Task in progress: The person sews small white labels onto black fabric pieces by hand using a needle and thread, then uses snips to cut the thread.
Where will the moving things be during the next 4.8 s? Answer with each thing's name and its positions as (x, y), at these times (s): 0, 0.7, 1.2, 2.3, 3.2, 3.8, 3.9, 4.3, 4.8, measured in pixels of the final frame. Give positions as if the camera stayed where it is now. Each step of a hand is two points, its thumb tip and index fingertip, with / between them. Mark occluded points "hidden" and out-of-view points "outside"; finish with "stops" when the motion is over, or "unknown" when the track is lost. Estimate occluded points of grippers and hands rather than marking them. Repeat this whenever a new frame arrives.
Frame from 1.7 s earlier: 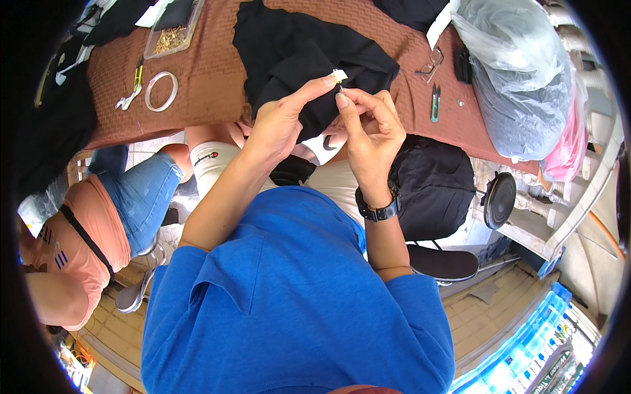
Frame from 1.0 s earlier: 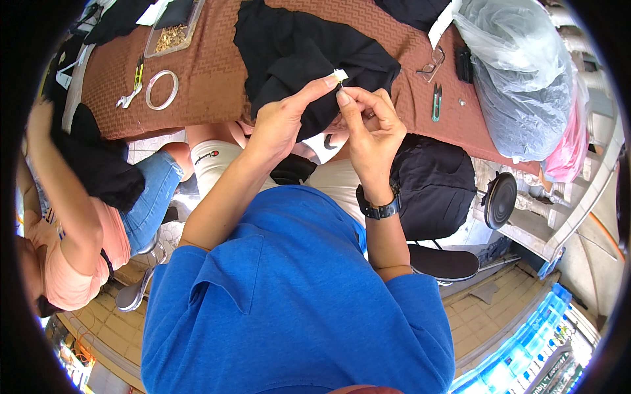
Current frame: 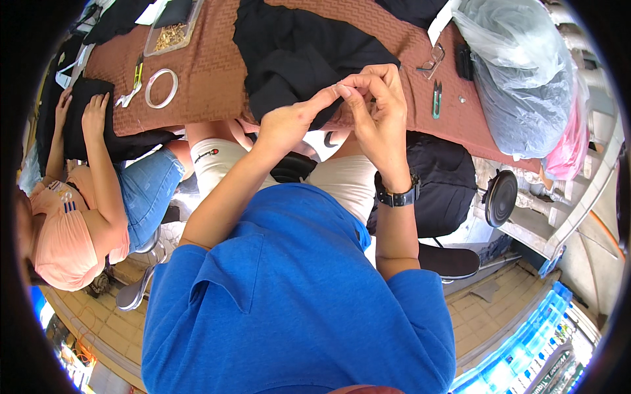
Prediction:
small white label: hidden (321, 64) (341, 74) (337, 73) (343, 78) (332, 73) (331, 73) (326, 70) (333, 67)
left hand: (318, 116)/(333, 89) (310, 76)/(303, 79) (321, 79)/(329, 79) (321, 78)/(325, 85) (325, 80)/(330, 85) (325, 109)/(331, 90) (322, 112)/(337, 91) (301, 94)/(319, 75) (323, 70)/(322, 77)
right hand: (349, 88)/(350, 81) (523, 254)/(533, 253) (339, 101)/(344, 89) (338, 96)/(341, 86) (340, 96)/(342, 90) (346, 90)/(347, 79) (351, 88)/(352, 81) (576, 250)/(582, 261) (424, 117)/(436, 102)

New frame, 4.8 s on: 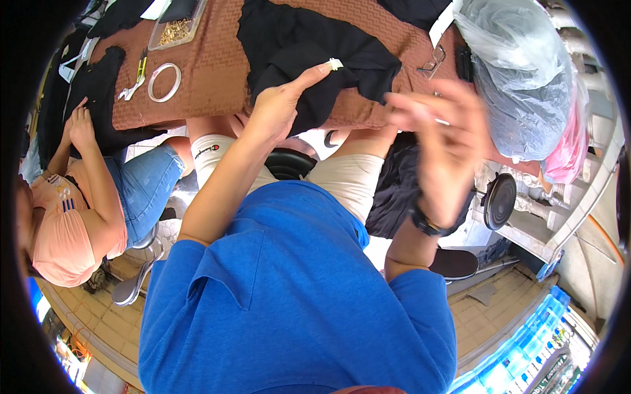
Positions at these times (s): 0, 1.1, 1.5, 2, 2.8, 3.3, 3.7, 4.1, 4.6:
black fabric garment: (308, 49) (310, 53) (311, 54) (311, 54) (305, 58) (326, 51) (310, 65) (305, 79) (306, 79)
small white label: (335, 64) (341, 70) (341, 69) (338, 74) (337, 94) hidden hidden hidden hidden
sewing needle with black thread: hidden (346, 81) (344, 81) (335, 85) (338, 107) (353, 26) (317, 92) (316, 137) (329, 112)
left hand: (325, 67)/(324, 75) (325, 77)/(328, 87) (323, 78)/(328, 83) (311, 111)/(335, 74) (308, 102)/(327, 74) (293, 16)/(296, 4) (271, 96)/(274, 104) (305, 103)/(314, 107) (314, 112)/(306, 120)
right hand: (425, 113)/(436, 98) (348, 92)/(350, 83) (347, 91)/(348, 83) (339, 94)/(339, 89) (359, 63)/(377, 40) (380, 27)/(383, 19) (340, 119)/(343, 111) (329, 158)/(322, 153) (333, 118)/(340, 109)

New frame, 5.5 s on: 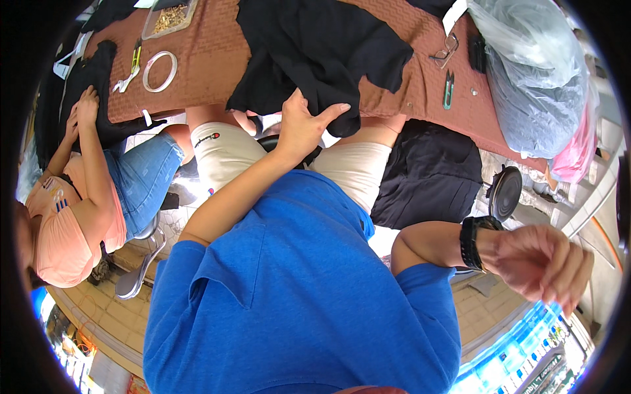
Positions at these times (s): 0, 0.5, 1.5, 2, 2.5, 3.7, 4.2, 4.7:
black fabric garment: (313, 57) (312, 62) (309, 46) (308, 46) (303, 48) stops
sewing needle with black thread: (478, 255) (530, 357) (476, 351) (426, 225) (334, 87) (343, 70) stops
left hand: (345, 106)/(333, 93) (354, 116)/(348, 115) (311, 51)/(328, 46) (333, 42)/(349, 53) (327, 59)/(335, 80) (327, 61)/(339, 79) stops
right hand: (556, 318)/(558, 312) (547, 363)/(547, 357) (533, 338)/(513, 344) (498, 327)/(491, 324) (345, 86)/(349, 76) (338, 86)/(342, 74) stops

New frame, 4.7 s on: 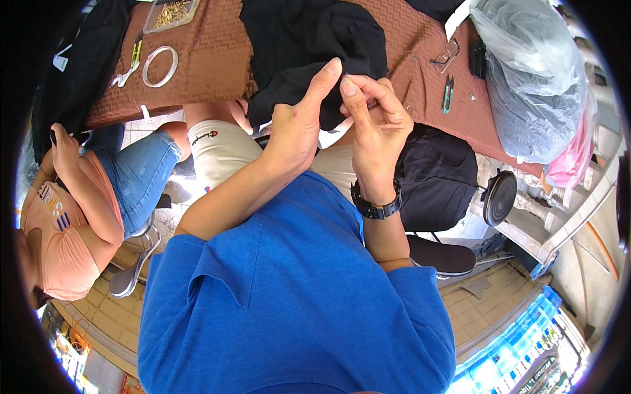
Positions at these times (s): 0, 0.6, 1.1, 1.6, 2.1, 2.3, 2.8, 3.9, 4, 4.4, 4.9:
sewing needle with black thread: (346, 75) (347, 74) (355, 63) (356, 67) (357, 70) (354, 74) (349, 83) (361, 93) (364, 98) (348, 77) (346, 71)
left hand: (330, 64)/(346, 78) (330, 64)/(346, 79) (316, 59)/(351, 68) (311, 78)/(338, 79) (320, 95)/(327, 78) (323, 102)/(321, 73) (334, 84)/(342, 77) (352, 108)/(349, 98) (354, 110)/(351, 101) (341, 79)/(340, 75) (339, 82)/(343, 87)
right hand: (344, 87)/(346, 75) (345, 89)/(346, 78) (364, 87)/(379, 86) (340, 94)/(346, 93) (341, 95)/(346, 87) (348, 98)/(342, 93) (378, 99)/(379, 98) (384, 71)/(387, 71) (376, 70)/(380, 71) (352, 109)/(358, 109) (347, 95)/(361, 81)

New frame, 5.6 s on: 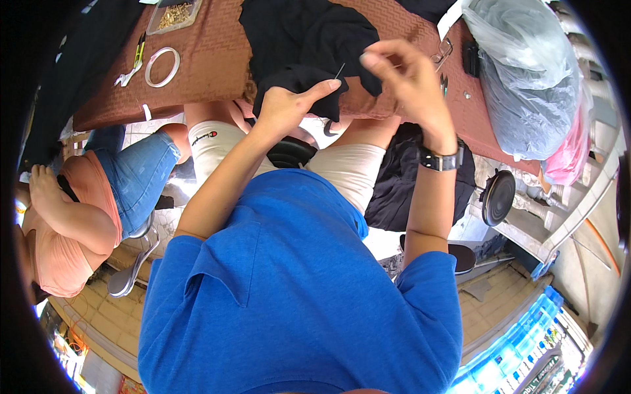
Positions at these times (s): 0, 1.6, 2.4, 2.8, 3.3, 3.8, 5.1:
green thread snips: hidden hidden hidden (445, 90) (421, 80) (284, 94) (351, 95)
left hand: (334, 85)/(330, 85) (321, 92)/(312, 97) (298, 56)/(294, 56) (243, 64)/(235, 66) (295, 46)/(289, 49) (275, 50)/(276, 56) (265, 56)/(271, 61)
right hand: (369, 58)/(370, 54) (545, 15)/(535, 9) outside (437, 93)/(450, 92) (415, 77)/(414, 78) (295, 71)/(274, 90) (361, 65)/(354, 69)

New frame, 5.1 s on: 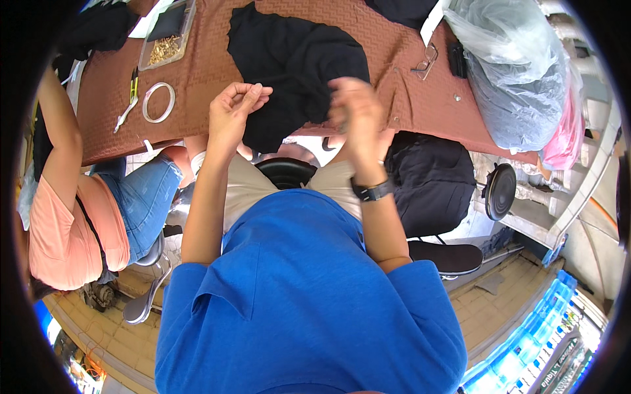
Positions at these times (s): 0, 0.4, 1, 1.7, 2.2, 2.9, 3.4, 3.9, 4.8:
sewing needle with black thread: hidden (295, 104) (309, 107) (329, 111) (297, 106) (306, 103) (314, 107) (306, 127) (310, 115)
green thread snips: (344, 116) (425, 99) stops
left hand: (258, 85)/(264, 88) (288, 98)/(292, 101) (102, 227)/(105, 233) (239, 117)/(249, 83) (292, 128)/(297, 87) (288, 115)/(287, 107) (297, 121)/(298, 117) (301, 119)/(301, 113) (309, 124)/(305, 116)
right hand: (351, 84)/(345, 88) (308, 103)/(308, 77) (388, 105)/(382, 104) (333, 119)/(333, 111) (304, 118)/(298, 112) (313, 111)/(310, 106) (313, 118)/(313, 114) (314, 128)/(314, 126) (314, 121)/(313, 116)

